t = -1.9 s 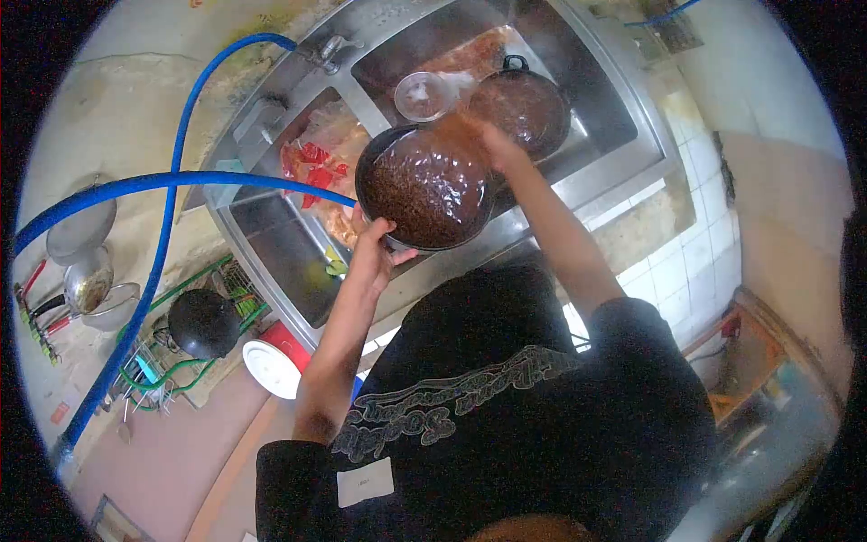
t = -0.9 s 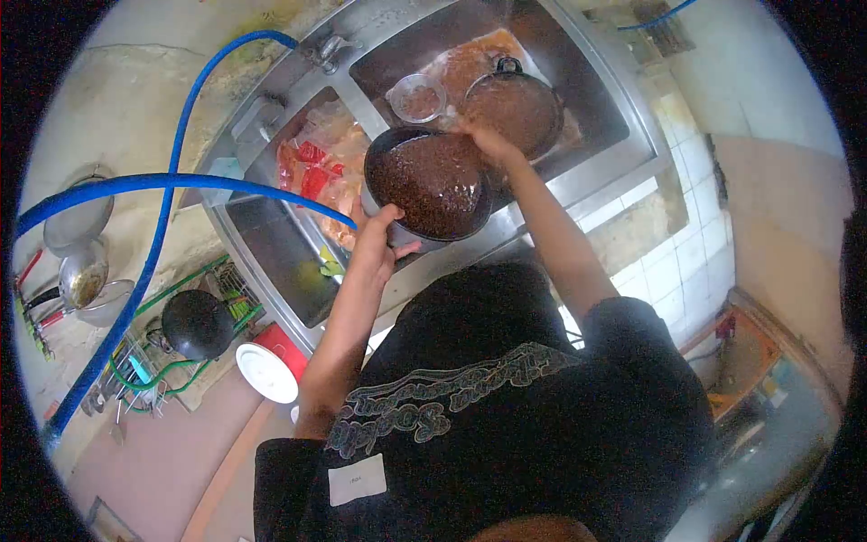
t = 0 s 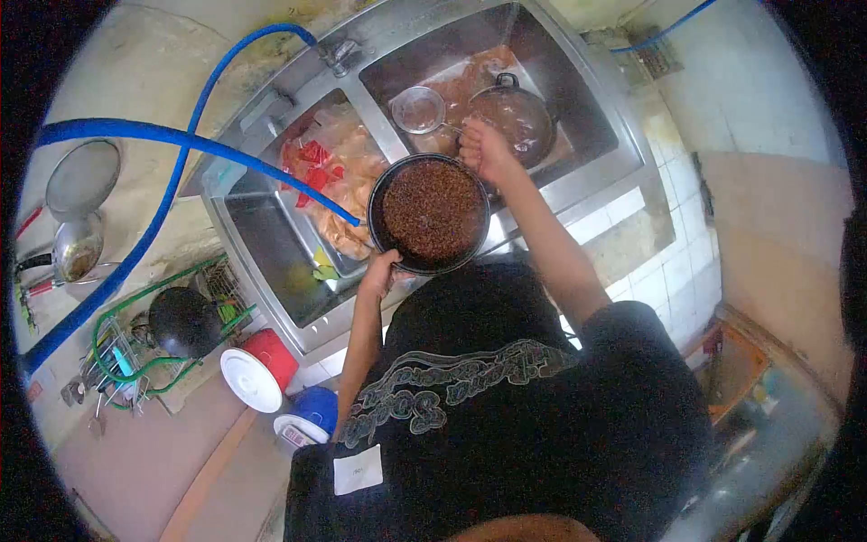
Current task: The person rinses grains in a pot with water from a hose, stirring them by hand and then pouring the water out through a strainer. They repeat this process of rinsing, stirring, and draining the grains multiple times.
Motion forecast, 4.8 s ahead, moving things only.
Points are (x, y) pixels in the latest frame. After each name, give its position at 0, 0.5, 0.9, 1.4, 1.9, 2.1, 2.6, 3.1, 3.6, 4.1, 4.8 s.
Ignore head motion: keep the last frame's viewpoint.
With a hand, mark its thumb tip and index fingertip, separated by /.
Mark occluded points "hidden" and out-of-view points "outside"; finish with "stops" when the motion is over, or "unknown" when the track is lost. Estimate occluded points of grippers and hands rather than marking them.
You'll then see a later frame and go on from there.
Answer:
blue water hose: (201, 144) (201, 144) (201, 144) (203, 112) (214, 170) (226, 163) (224, 232) (207, 286) (211, 284) (216, 295) (213, 285)
left hand: (397, 252)/(402, 241) (399, 253)/(399, 239) (370, 232)/(345, 217) (324, 175)/(317, 171) (359, 151)/(352, 148) (379, 158)/(370, 152) (381, 206)/(371, 196) (356, 251)/(342, 243) (360, 250)/(349, 242) (364, 260)/(352, 250) (361, 253)/(350, 244)
right hand: (467, 120)/(479, 137) (407, 209)/(408, 206) (421, 221)/(422, 181) (423, 258)/(413, 220) (437, 245)/(435, 201) (440, 247)/(441, 203) (438, 243)/(423, 207) (439, 232)/(416, 213) (434, 229)/(427, 220) (453, 252)/(436, 244) (418, 196)/(414, 183)

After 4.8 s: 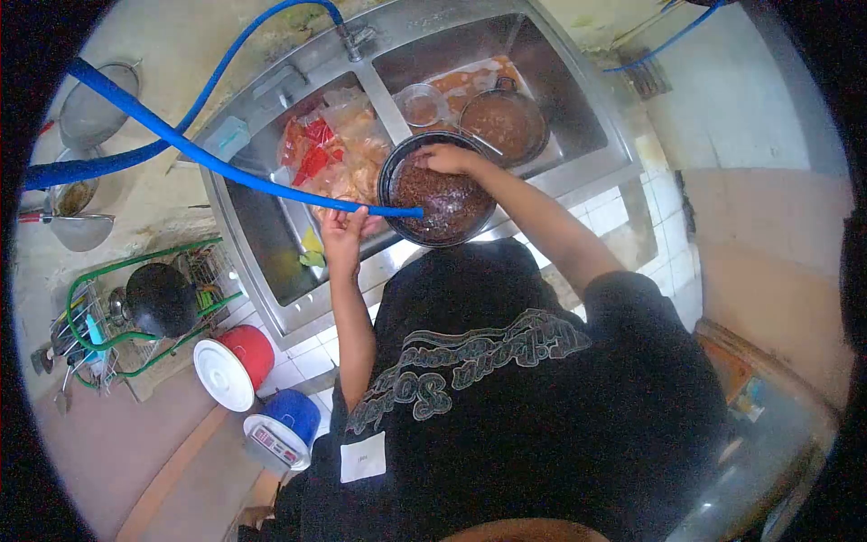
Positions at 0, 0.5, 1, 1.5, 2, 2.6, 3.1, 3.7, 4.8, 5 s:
right hand: (421, 170)/(417, 160) (431, 213)/(413, 203) (429, 222)/(428, 213) (419, 174)/(410, 157) (409, 195)/(409, 195) (436, 229)/(413, 213) (422, 211)/(402, 204) (444, 223)/(436, 212) (442, 221)/(432, 203) (442, 210)/(418, 188)

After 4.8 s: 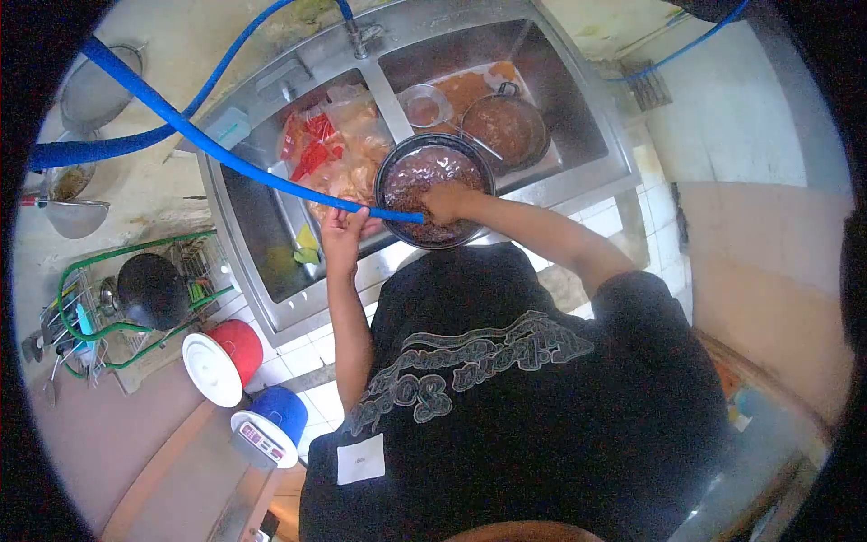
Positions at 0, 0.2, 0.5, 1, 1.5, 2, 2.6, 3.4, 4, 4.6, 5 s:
right hand: (442, 224)/(432, 205) (443, 213)/(419, 190) (428, 184)/(438, 167) (422, 208)/(424, 207) (448, 229)/(418, 214) (422, 207)/(415, 197) (397, 192)/(401, 198) (436, 234)/(419, 224) (417, 178)/(406, 161) (410, 196)/(412, 201) (420, 186)/(399, 178)

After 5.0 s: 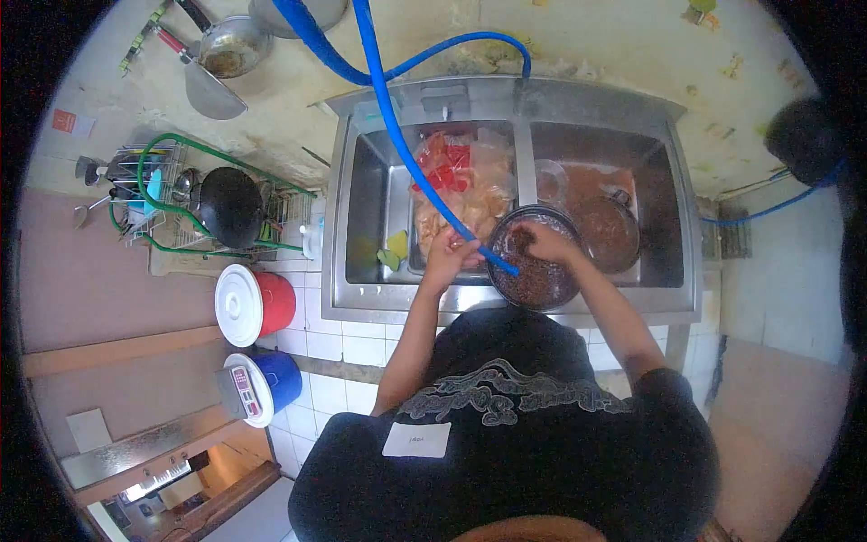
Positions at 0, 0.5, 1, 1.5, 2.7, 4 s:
right hand: (529, 248)/(514, 234) (519, 264)/(515, 270) (531, 279)/(510, 258) (515, 287)/(519, 276) (503, 265)/(503, 265) (534, 253)/(533, 229)

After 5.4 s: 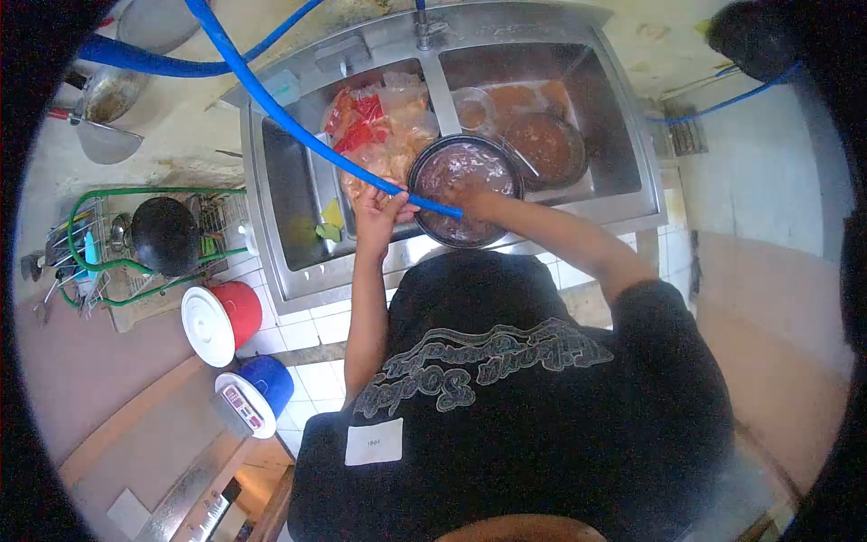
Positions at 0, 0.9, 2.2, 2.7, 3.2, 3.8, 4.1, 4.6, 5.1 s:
right hand: (466, 225)/(441, 204) (446, 196)/(432, 174) (445, 220)/(430, 209) (443, 229)/(447, 219) (458, 191)/(441, 168) (444, 194)/(450, 201) (443, 206)/(445, 212) (447, 195)/(423, 184) (431, 187)/(434, 190)

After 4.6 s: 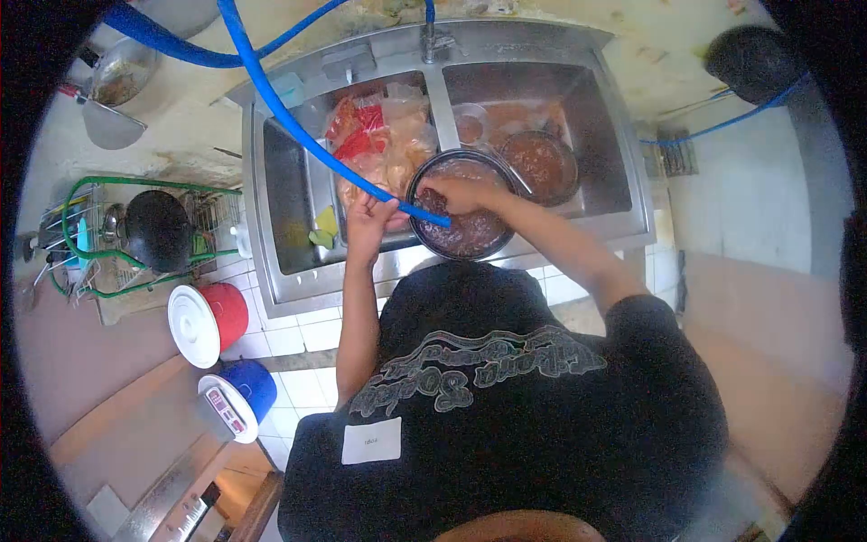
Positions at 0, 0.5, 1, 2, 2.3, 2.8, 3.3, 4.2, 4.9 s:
blue water hose: (293, 127) (295, 125) (289, 120) (294, 122) (293, 123) (291, 120) (303, 108) (282, 89) (276, 69)
left hand: (395, 200)/(389, 190) (394, 198)/(387, 187) (394, 198)/(388, 187) (396, 198)/(389, 187) (395, 199)/(388, 188) (396, 196)/(390, 186) (407, 185)/(401, 176) (388, 154)/(381, 144) (383, 134)/(377, 125)
right hand: (444, 202)/(422, 191) (429, 195)/(431, 198) (432, 218)/(434, 221) (457, 200)/(459, 198) (448, 217)/(445, 225) (442, 191)/(437, 191) (441, 217)/(427, 195) (460, 162)/(438, 181) (442, 177)/(450, 188)

